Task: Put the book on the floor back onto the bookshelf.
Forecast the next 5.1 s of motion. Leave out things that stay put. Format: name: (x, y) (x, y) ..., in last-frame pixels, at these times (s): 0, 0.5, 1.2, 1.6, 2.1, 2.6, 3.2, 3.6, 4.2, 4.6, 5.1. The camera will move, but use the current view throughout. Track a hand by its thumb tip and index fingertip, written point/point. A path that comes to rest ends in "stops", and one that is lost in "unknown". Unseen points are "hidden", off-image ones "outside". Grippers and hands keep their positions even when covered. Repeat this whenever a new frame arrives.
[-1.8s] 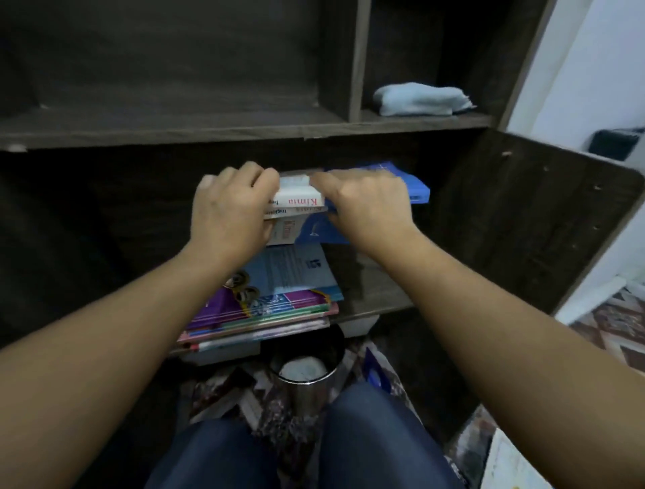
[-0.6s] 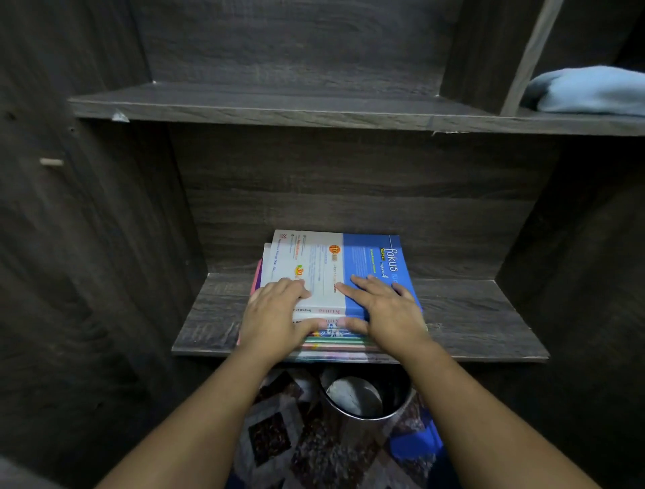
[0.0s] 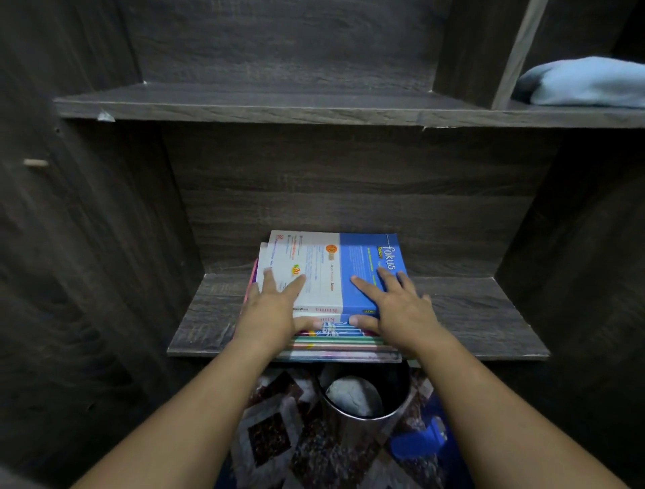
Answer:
blue and white Fokus textbook: (334, 273) (330, 270) (268, 224) (187, 231) (168, 233) (137, 267) stops
blue and white Fokus textbook: (263, 262) (329, 279) (329, 279) (329, 279) (329, 279) (329, 279) (329, 279) (326, 271) (248, 229) (194, 261) (188, 248)
left hand: (321, 320)/(302, 271) (317, 310)/(313, 271) (269, 254)/(254, 238) (179, 243)/(152, 220) (146, 238)/(111, 206) (229, 265)/(181, 220) (341, 314)/(322, 282) (334, 300)/(323, 289) (243, 248)/(227, 222) (169, 236)/(145, 205) (167, 234)/(157, 209)
right hand: (349, 316)/(353, 273) (348, 313)/(348, 275) (328, 307)/(325, 258) (310, 333)/(300, 294) (313, 337)/(300, 294) (340, 327)/(337, 289) (352, 321)/(357, 287) (383, 291)/(373, 270) (329, 322)/(324, 289) (315, 349)/(311, 300) (317, 351)/(312, 300)

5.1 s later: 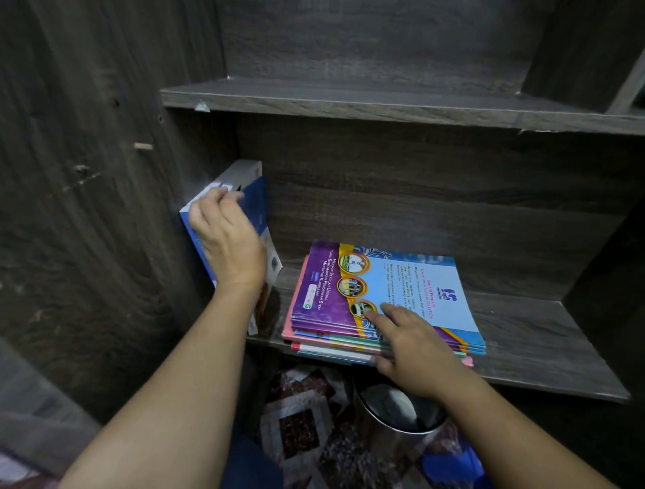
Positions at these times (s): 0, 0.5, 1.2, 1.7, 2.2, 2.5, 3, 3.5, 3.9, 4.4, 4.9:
purple and light blue workbooks: (383, 290) (383, 290) (383, 290) (384, 283) (382, 285) (383, 278) (317, 228) (254, 210) (242, 192) (246, 241) (246, 241)
purple and light blue workbooks: hidden hidden hidden (389, 297) (389, 297) (389, 297) (389, 297) (389, 297) (389, 297) (389, 297) (385, 283)
left hand: (235, 222)/(230, 197) (309, 262)/(294, 216) (386, 335)/(383, 300) (386, 313)/(379, 291) (393, 308)/(389, 286) (373, 283)/(368, 281) (309, 252)/(287, 230) (245, 228)/(230, 177) (289, 247)/(262, 191) (388, 329)/(382, 277) (386, 307)/(382, 289)
right hand: (366, 353)/(364, 301) (397, 344)/(393, 304) (417, 349)/(412, 302) (419, 335)/(418, 301) (430, 301)/(426, 281) (442, 285)/(474, 217) (382, 352)/(381, 306) (378, 352)/(376, 302) (384, 350)/(382, 302) (415, 350)/(414, 305) (434, 321)/(424, 293)

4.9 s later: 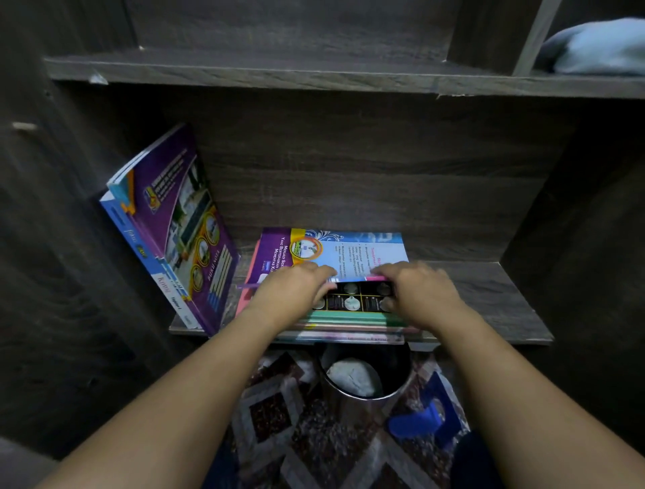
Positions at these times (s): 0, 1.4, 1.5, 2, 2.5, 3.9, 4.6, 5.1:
purple and light blue workbooks: (331, 260) (201, 220) (195, 200) (160, 167) stops
teal OMG 6.0 workbook: (348, 302) (348, 302) (348, 302) (348, 302) (304, 264) (202, 216) (180, 238) (180, 238)
left hand: (335, 284)/(332, 267) (179, 219)/(145, 161) (213, 223)/(184, 171) (343, 332)/(334, 285) (317, 280)/(330, 247) (199, 239)/(154, 187) (340, 328)/(338, 280) (336, 290)/(353, 261)
right hand: (382, 292)/(373, 266) (353, 324)/(339, 284) (357, 325)/(348, 281) (370, 324)/(362, 280) (364, 272)/(376, 226) (346, 327)/(339, 297) (374, 329)/(363, 291) (395, 277)/(381, 263)

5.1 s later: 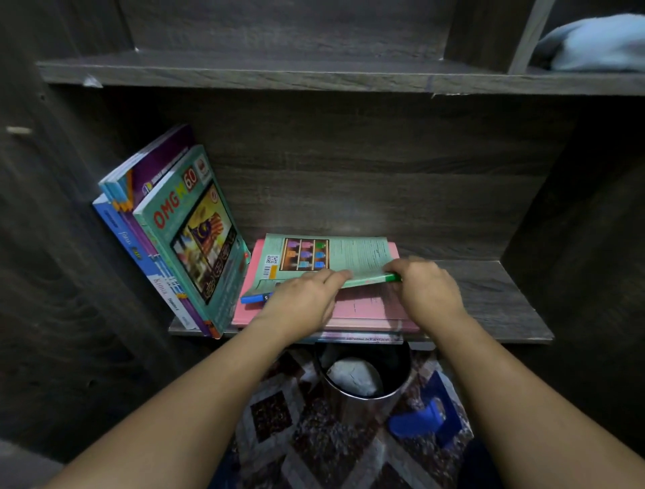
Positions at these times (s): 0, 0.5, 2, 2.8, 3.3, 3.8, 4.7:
green M 7.0 workbook: (322, 267) (283, 233) (203, 241) stops
large pink book: (343, 302) (343, 302) (343, 302) (343, 302) (309, 271) (257, 219) (175, 227)
left hand: (334, 290)/(351, 261) (273, 256)/(272, 230) (179, 232)/(87, 182) (301, 299)/(299, 267) (307, 298)/(315, 259) (257, 264)/(232, 212) (173, 216)/(140, 209)
right hand: (393, 277)/(379, 263) (353, 287)/(349, 255) (317, 327)/(312, 309) (356, 329)/(343, 290) (362, 312)/(365, 285) (353, 290)/(352, 269) (319, 328)/(319, 313)

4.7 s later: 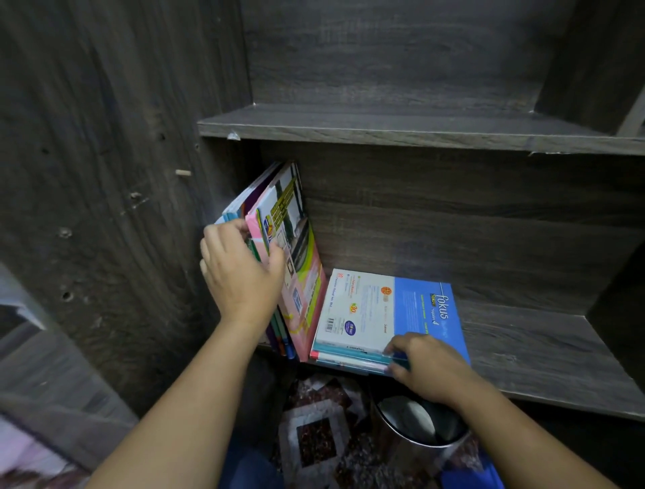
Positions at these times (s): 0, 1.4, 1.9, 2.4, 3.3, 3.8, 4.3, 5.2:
blue and white Fokus textbook: hidden hidden hidden hidden (246, 269) (241, 283) hidden hidden
blue and white Fokus textbook: hidden hidden hidden hidden (253, 270) (248, 284) hidden hidden
purple and light blue workbooks: (247, 199) (247, 199) (260, 293) (263, 299) (259, 251) (252, 254) (250, 265) (188, 357)
purple and light blue workbooks: (259, 197) (259, 197) (270, 303) (272, 309) (265, 250) (259, 253) (259, 266) (222, 339)
teal OMG 6.0 workbook: (258, 257) (258, 257) (283, 311) (286, 319) (275, 268) (268, 272) (272, 279) (268, 289)
green M 7.0 workbook: (277, 318) (277, 318) (305, 264) (304, 245) (298, 257) (291, 267) (295, 269) (294, 279)
large pink book: (290, 257) (228, 411) (207, 402) (205, 375) (229, 267) (235, 248) (234, 169) (234, 169)
left hand: (274, 242)/(250, 235) (212, 293)/(215, 202) (181, 276)/(174, 194) (182, 270)/(171, 186) (190, 292)/(170, 220) (214, 240)/(208, 194) (247, 224)/(222, 211) (196, 277)/(211, 191)
right hand: (385, 361)/(384, 346) (254, 279)/(237, 188) (234, 262)/(216, 223) (231, 251)/(233, 230) (279, 282)/(282, 207) (299, 264)/(264, 210) (304, 262)/(266, 212) (243, 224)/(233, 209)

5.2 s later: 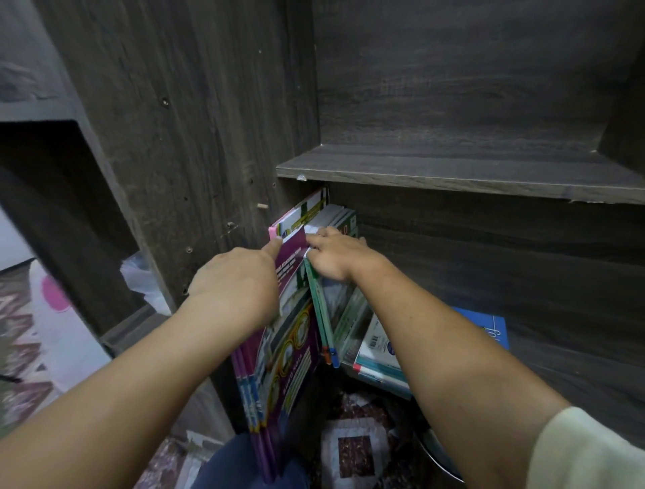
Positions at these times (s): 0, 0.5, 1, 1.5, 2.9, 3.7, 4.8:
blue and white Fokus textbook: hidden (320, 289) (333, 291) (332, 290) (309, 282) stops
purple and light blue workbooks: (254, 348) (244, 359) (246, 318) (274, 313) (295, 303) (286, 268) (286, 268)
purple and light blue workbooks: (279, 338) (274, 344) (277, 308) (294, 303) (300, 311) (293, 265) (293, 265)
teal OMG 6.0 workbook: (319, 302) (330, 307) (341, 304) (339, 303) (314, 290) stops
green M 7.0 workbook: (338, 297) (345, 307) (354, 309) (353, 308) (337, 292) (343, 285) (338, 285)
left hand: (265, 287)/(281, 222) (258, 282)/(274, 221) (268, 243)/(283, 193) (289, 245)/(301, 213) (284, 257)/(291, 218) (303, 290)/(294, 236) (416, 373)/(415, 349)
right hand: (304, 247)/(296, 233) (299, 258)/(314, 245) (325, 263)/(331, 249) (323, 262)/(327, 247) (310, 295)/(325, 224) (359, 325)/(362, 267) (464, 408)/(471, 356)

